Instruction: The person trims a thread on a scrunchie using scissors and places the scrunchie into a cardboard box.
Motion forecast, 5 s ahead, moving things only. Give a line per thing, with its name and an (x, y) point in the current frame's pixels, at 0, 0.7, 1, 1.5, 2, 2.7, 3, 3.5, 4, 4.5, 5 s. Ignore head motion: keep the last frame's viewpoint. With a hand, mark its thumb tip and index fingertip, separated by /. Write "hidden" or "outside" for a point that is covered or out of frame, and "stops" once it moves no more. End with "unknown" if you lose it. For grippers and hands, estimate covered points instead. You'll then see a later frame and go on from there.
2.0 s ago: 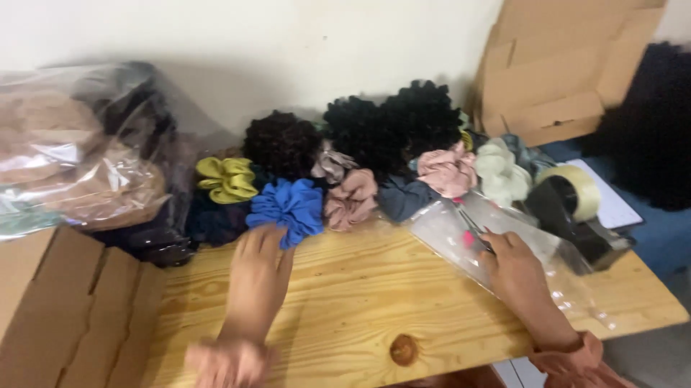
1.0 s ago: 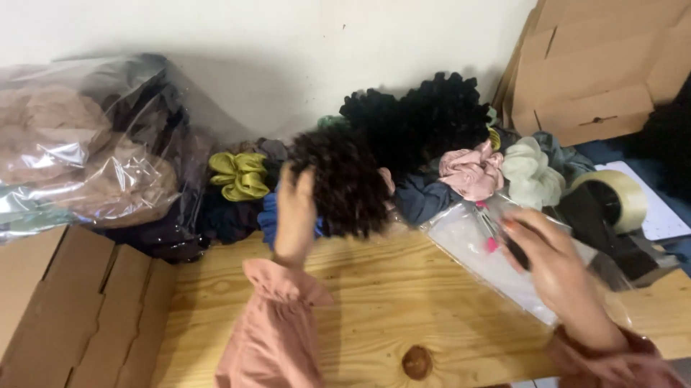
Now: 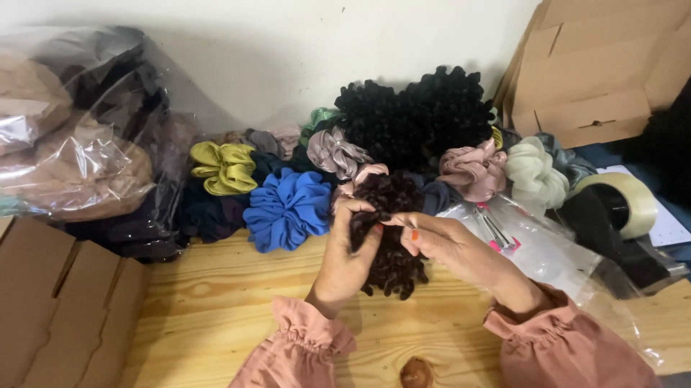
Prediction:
dark brown ruffled scrunchie: (389, 234) (372, 215) (374, 216) (377, 217) (380, 218) (379, 224) stops
small thread scissors: (399, 225) (406, 231) (408, 231) (411, 222) (415, 227) (412, 242) stops
left hand: (377, 225)/(368, 208) (373, 229)/(357, 213) (371, 226)/(359, 210) (365, 232)/(354, 210) (371, 236)/(354, 212) (376, 222)/(370, 225) stops
right hand: (407, 227)/(390, 236) (405, 237)/(389, 214) (411, 241)/(394, 223) (413, 229)/(397, 215) (415, 231)/(397, 219) (406, 256)/(387, 226) stops

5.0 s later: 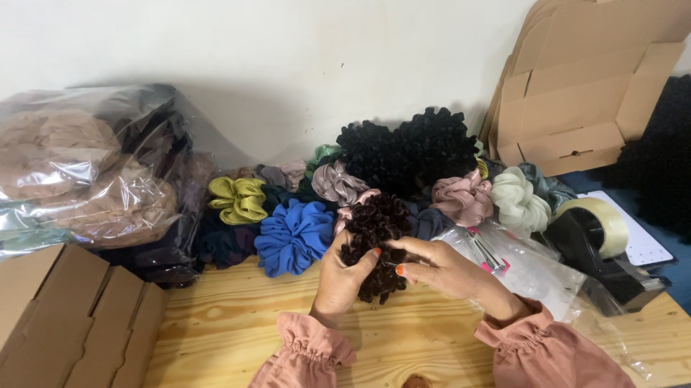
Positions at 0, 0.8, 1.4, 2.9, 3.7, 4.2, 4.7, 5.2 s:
small thread scissors: (407, 260) (408, 261) (408, 258) (408, 258) (410, 240) (411, 239) (407, 250) (400, 263)
left hand: (380, 248)/(368, 244) (380, 249)/(369, 245) (375, 253)/(363, 248) (366, 251)/(361, 225) (381, 266)/(381, 261) (362, 241)/(359, 254) (361, 248)/(345, 247) (368, 240)/(359, 246)
right hand: (402, 271)/(386, 247) (402, 271)/(385, 246) (408, 263)/(385, 238) (406, 263)/(386, 251) (411, 243)/(395, 233) (409, 243)/(395, 229) (403, 254)/(390, 247) (395, 271)/(384, 256)

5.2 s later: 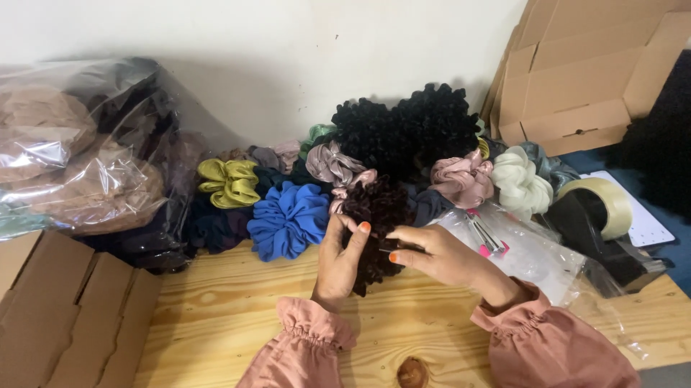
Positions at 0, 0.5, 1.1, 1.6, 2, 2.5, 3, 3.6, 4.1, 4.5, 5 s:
dark brown ruffled scrunchie: (375, 231) (374, 232) (378, 236) (377, 234) (378, 234) (377, 238) (380, 247) (370, 233) (365, 234) (357, 214) (359, 215)
small thread scissors: (396, 248) (404, 238) (401, 250) (407, 229) (407, 230) (404, 232) (402, 237) (412, 235) (391, 242) (384, 227) (389, 216)
left hand: (364, 224)/(354, 230) (365, 237)/(347, 231) (364, 228)/(346, 225) (370, 238)/(351, 220) (367, 234)/(359, 198) (375, 226)/(358, 247) (372, 245)/(360, 204) (358, 239)/(353, 214) (359, 223)/(349, 238) (364, 236)/(346, 231) (362, 238)/(348, 225)
right hand: (391, 255)/(379, 241) (401, 245)/(386, 234) (394, 257)/(375, 228) (409, 236)/(387, 217) (404, 235)/(390, 225) (402, 238)/(383, 218) (396, 245)/(379, 232) (415, 242)/(391, 222) (392, 253)/(377, 237) (383, 235)/(365, 219) (389, 221)/(371, 210)

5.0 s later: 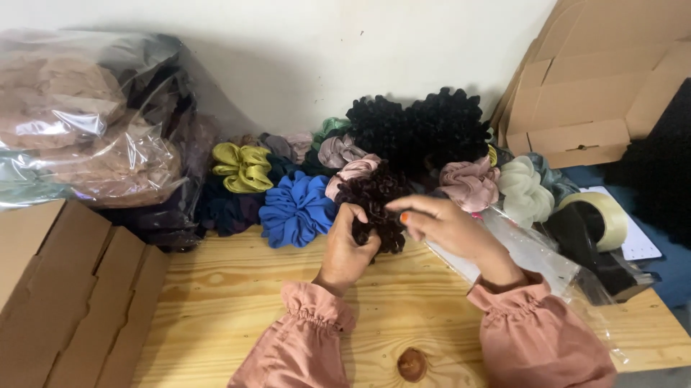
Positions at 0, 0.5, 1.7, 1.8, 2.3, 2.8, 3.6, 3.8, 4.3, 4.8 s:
dark brown ruffled scrunchie: (373, 209) (379, 229) (372, 218) stops
small thread scissors: (404, 212) (396, 233) (413, 216) (404, 228) (404, 226) (413, 219) (404, 227) (413, 221) (413, 214) (418, 211)
left hand: (373, 231)/(361, 217) (377, 218)/(358, 198) (372, 226)/(352, 202) (373, 228)/(351, 206) (368, 234)/(353, 215) (363, 232)/(350, 212) (386, 226)/(376, 229) (372, 225)/(362, 222) (372, 236)/(377, 229) (363, 230)/(364, 219)
right hand: (404, 217)/(387, 205) (393, 241)/(378, 224) (414, 221)/(395, 200) (406, 232)/(387, 214) (404, 230)/(387, 220) (412, 221)/(396, 213) (404, 231)/(390, 224) (411, 223)/(395, 218) (412, 216)/(396, 204) (413, 216)/(405, 185)

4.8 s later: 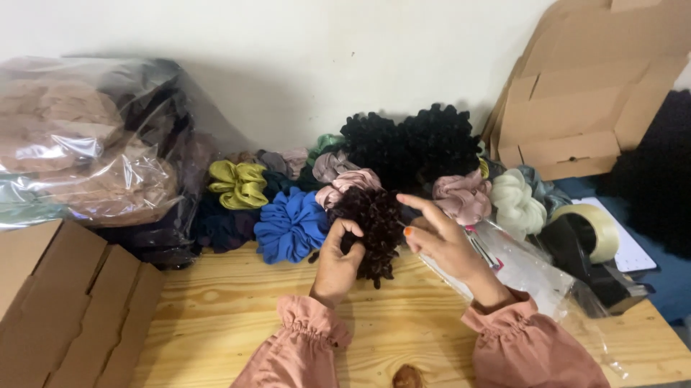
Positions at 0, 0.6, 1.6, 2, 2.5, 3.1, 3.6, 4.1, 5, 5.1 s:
dark brown ruffled scrunchie: (367, 233) (368, 238) (369, 241) (362, 255) (362, 245) (362, 244) (360, 242) (361, 240) (357, 237) (355, 237)
small thread scissors: (409, 226) (395, 257) (390, 240) (384, 261) (391, 242) (402, 237) (398, 235) (411, 227) (395, 246) (399, 247)
left hand: (357, 245)/(357, 235) (354, 233)/(336, 235) (360, 243)/(340, 189) (366, 241)/(353, 237) (354, 245)/(345, 234) (351, 237)/(353, 248) (366, 252)/(354, 247) (364, 255)/(351, 234) (353, 247)/(342, 241) (352, 250)/(344, 242)
right hand: (404, 232)/(396, 201) (389, 260)/(370, 235) (389, 245)/(373, 236) (376, 267)/(361, 251) (386, 245)/(370, 240) (400, 240)/(381, 236) (397, 238)/(381, 229) (411, 233)/(392, 214) (393, 253)/(375, 243) (396, 252)/(379, 246)

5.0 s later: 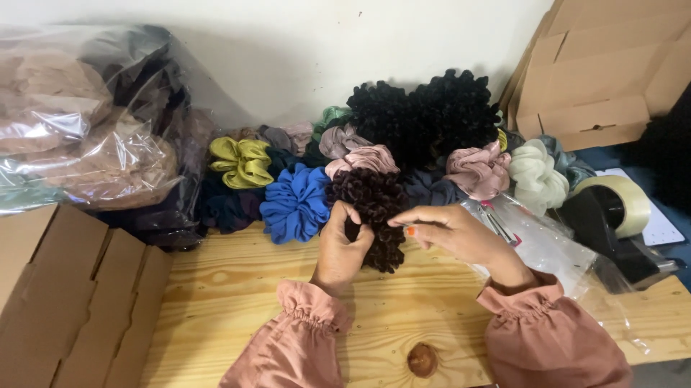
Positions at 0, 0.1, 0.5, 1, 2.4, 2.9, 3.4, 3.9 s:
dark brown ruffled scrunchie: (369, 217) (367, 216) (369, 217) (370, 218) (375, 230) (373, 223) stops
small thread scissors: (411, 225) (416, 227) (408, 228) (411, 223) (400, 236) (405, 228) (408, 219) (410, 217)
left hand: (365, 226)/(354, 221) (364, 230)/(356, 222) (372, 232)/(365, 224) (377, 237)/(369, 227) (373, 222)/(356, 188) (375, 232)/(359, 190) (376, 228)/(360, 190) (370, 231)/(364, 194)

